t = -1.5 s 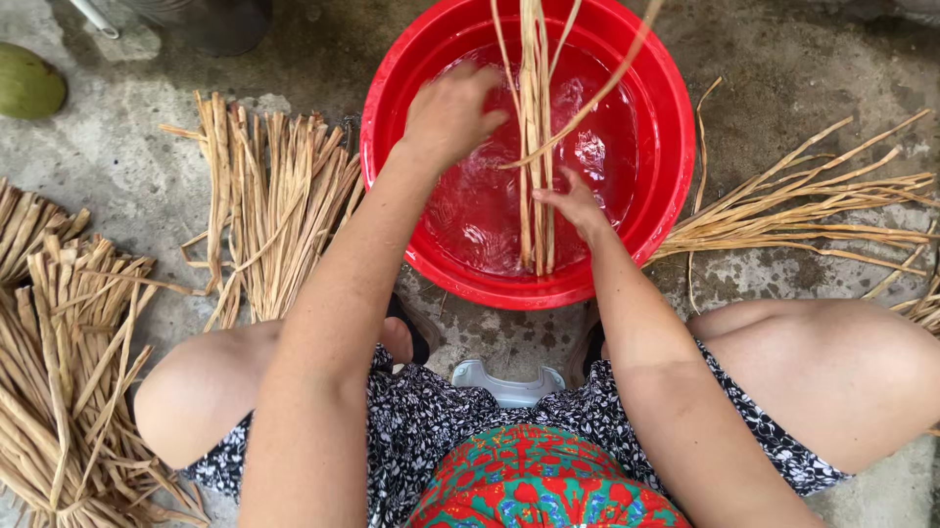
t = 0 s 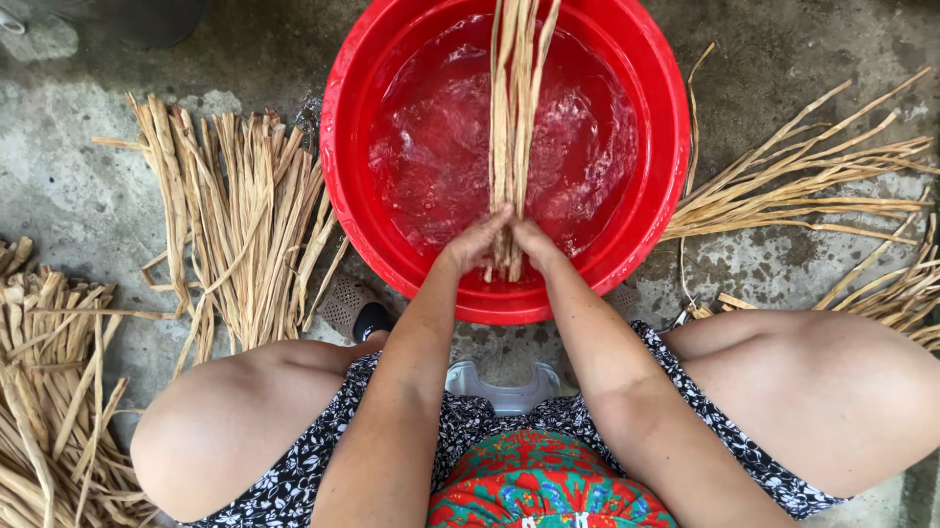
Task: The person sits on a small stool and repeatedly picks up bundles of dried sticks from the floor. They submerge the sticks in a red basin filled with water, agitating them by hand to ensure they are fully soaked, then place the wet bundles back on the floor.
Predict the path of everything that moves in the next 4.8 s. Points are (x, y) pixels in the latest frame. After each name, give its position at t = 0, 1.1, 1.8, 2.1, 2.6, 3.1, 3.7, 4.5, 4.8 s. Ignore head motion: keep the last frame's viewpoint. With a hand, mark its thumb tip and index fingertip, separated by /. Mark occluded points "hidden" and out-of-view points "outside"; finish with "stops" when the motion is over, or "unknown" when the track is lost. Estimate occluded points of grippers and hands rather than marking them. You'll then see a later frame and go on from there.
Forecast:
bundle of dried sticks: (513, 125) (469, 173) (527, 232) (398, 174) (485, 180) (437, 169) (474, 84) (494, 119) (463, 128)
left hand: (509, 207)/(506, 220) (372, 238)/(365, 218) (456, 318)/(437, 298) (297, 258)/(289, 256) (481, 284)/(469, 274) (374, 235)/(373, 212) (476, 178)/(480, 168) (486, 177)/(510, 187) (467, 174)/(495, 180)
right hand: (499, 197)/(495, 218) (607, 138)/(568, 141) (538, 168)/(539, 171) (618, 154)/(580, 152) (458, 191)/(456, 190) (611, 141)/(571, 149) (511, 168)/(516, 170) (498, 181)/(502, 168) (477, 177)/(463, 188)

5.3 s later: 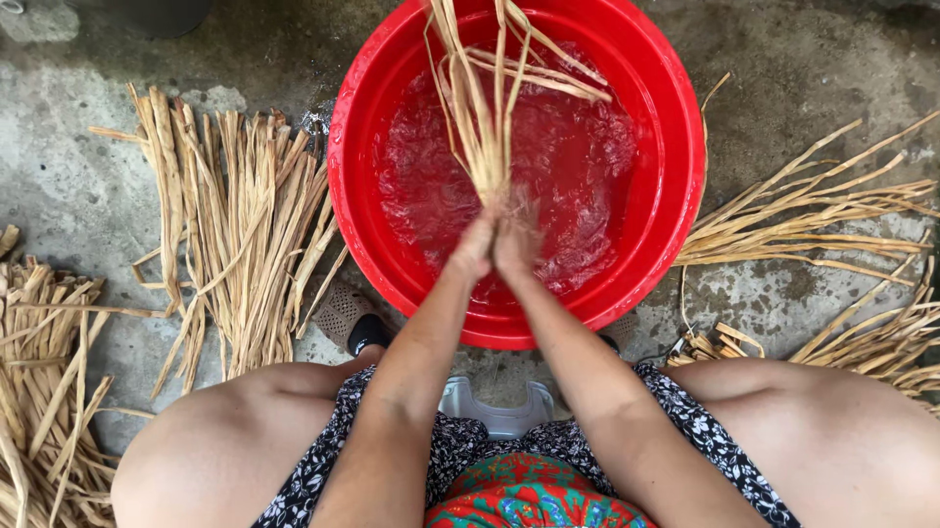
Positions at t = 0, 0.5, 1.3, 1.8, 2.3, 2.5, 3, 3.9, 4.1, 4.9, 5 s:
bundle of dried sticks: (489, 154) (524, 160) (520, 163) (512, 167) (547, 226) (543, 215) (517, 186) (480, 190) (496, 187) (570, 143) (557, 107)
left hand: (490, 186)/(512, 198) (519, 257)/(522, 253) (504, 172)/(528, 185) (531, 174)/(516, 175) (562, 291)/(548, 274) (509, 190)/(520, 209) (500, 175)/(528, 186) (469, 175)/(500, 168) (500, 171)/(534, 166) (582, 30)/(581, 48) outside
right hand: (492, 206)/(496, 199) (516, 176)/(529, 173) (519, 168)/(534, 153) (514, 168)/(505, 177) (523, 188)/(524, 198) (526, 179)/(535, 184) (511, 175)/(506, 164) (468, 194)/(471, 168) (504, 178)/(496, 179) (683, 93)/(626, 72) (668, 107)/(632, 94)

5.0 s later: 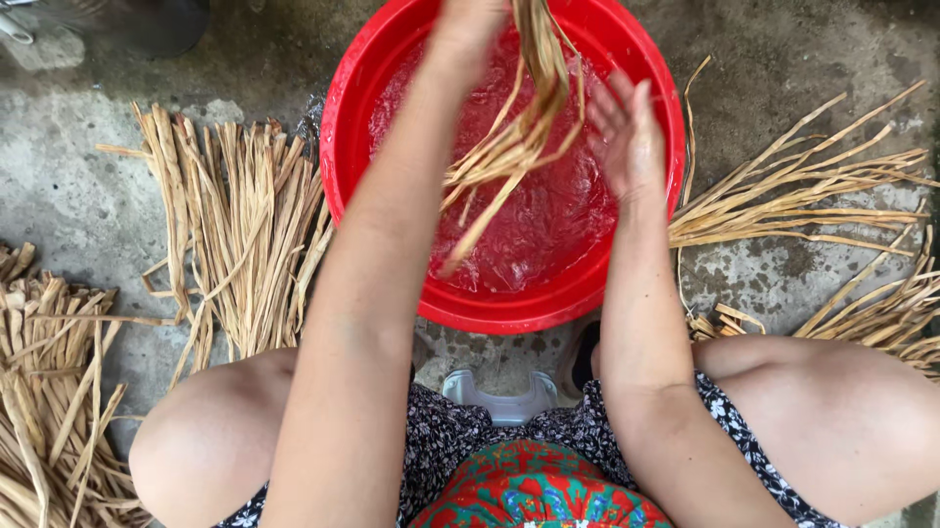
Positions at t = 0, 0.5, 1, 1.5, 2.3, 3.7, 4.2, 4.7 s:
bundle of dried sticks: (540, 95) (508, 115) (492, 128) (496, 149) (483, 146) (493, 153) (476, 135) (549, 236)
left hand: outside (490, 169)/(470, 154) (473, 175)/(495, 190) (505, 236)/(506, 233) (486, 192)/(497, 194) (506, 217)/(508, 220) (490, 232)/(485, 245) (504, 310)/(492, 295)
right hand: (646, 86)/(613, 79) (490, 160)/(500, 158) (477, 171)/(470, 164) (525, 173)/(527, 183) (493, 183)/(481, 186) (492, 230)/(489, 229) (513, 192)/(527, 203) (587, 164)/(565, 169)

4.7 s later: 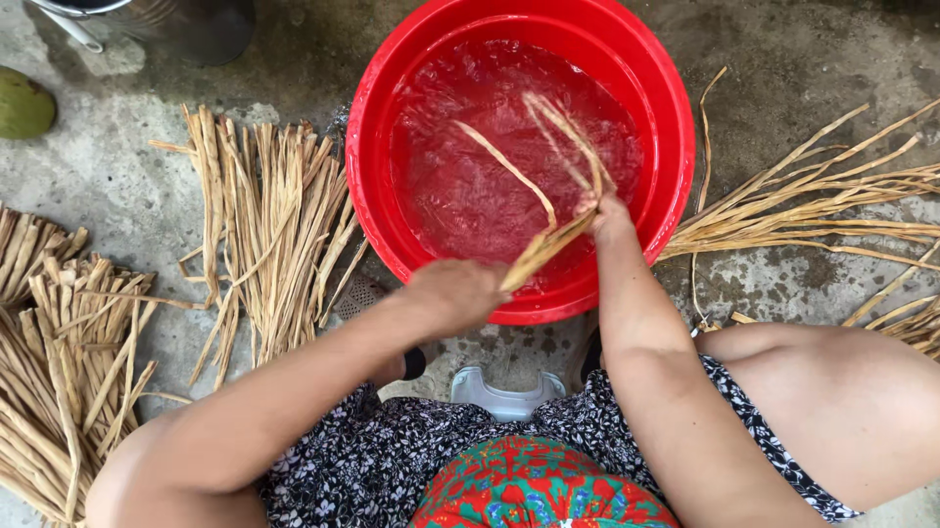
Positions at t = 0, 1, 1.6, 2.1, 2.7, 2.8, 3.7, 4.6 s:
bundle of dried sticks: (561, 235) (512, 135) (533, 171) (538, 156) (561, 170) (563, 174) (548, 125) (553, 199)
left hand: (511, 297)/(500, 285) (438, 176)/(433, 167) (464, 243)/(460, 254) (521, 218)/(510, 213) (543, 230)/(547, 227) (499, 172)/(509, 187) (458, 201)/(462, 207) (431, 121)/(443, 127)
right hand: (602, 169)/(580, 173) (630, 145)/(611, 149) (551, 203)/(542, 208) (571, 139)/(523, 147) (538, 198)/(530, 200) (534, 200)/(530, 199) (555, 216)/(564, 211) (623, 256)/(620, 255)

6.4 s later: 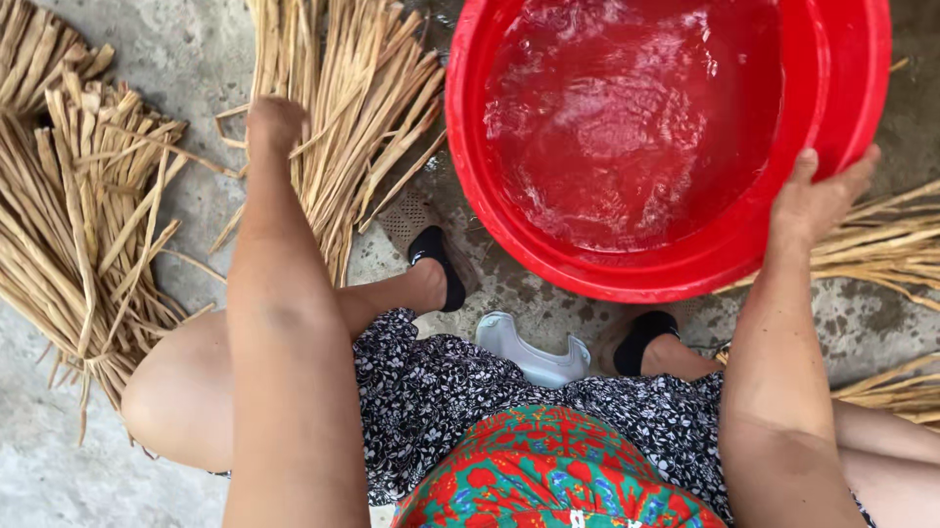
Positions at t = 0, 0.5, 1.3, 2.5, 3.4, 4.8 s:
bundle of dried sticks: hidden hidden (298, 69) (611, 69) (565, 69) (647, 66)
left hand: (304, 96)/(299, 99) (363, 161)/(328, 122) (324, 143)/(294, 119) (618, 111)/(654, 67) (578, 53)/(555, 66) (595, 178)/(586, 174)
right hand: (818, 147)/(893, 133) (809, 159)/(909, 150) (807, 138)/(885, 139) (716, 127)/(739, 113) (551, 183)/(574, 156) (617, 143)/(612, 149)

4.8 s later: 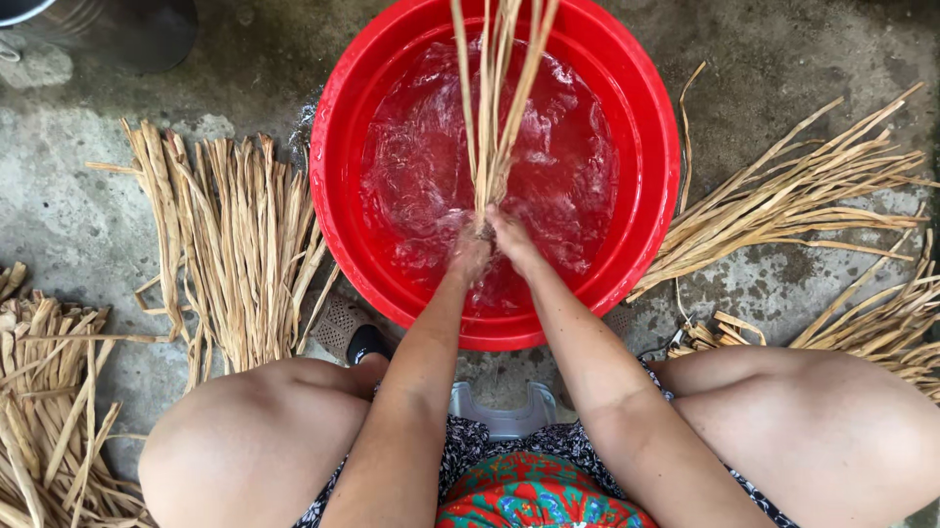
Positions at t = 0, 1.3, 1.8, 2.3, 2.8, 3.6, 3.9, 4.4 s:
bundle of dried sticks: (492, 132) (554, 191) (458, 214) (473, 198) (434, 185) (510, 255) (443, 179) (505, 227)
left hand: (489, 234)/(484, 231) (521, 301)/(509, 290) (350, 298)/(357, 251) (437, 291)/(438, 277) (317, 272)/(310, 240) (438, 357)/(419, 326) (354, 256)/(334, 252) (477, 317)/(462, 304)
right hand: (490, 203)/(493, 206) (529, 201)/(526, 207) (596, 158)/(578, 169) (447, 196)/(445, 186) (600, 163)/(585, 176) (556, 167)/(544, 164) (589, 177)/(568, 185) (508, 151)/(495, 155)

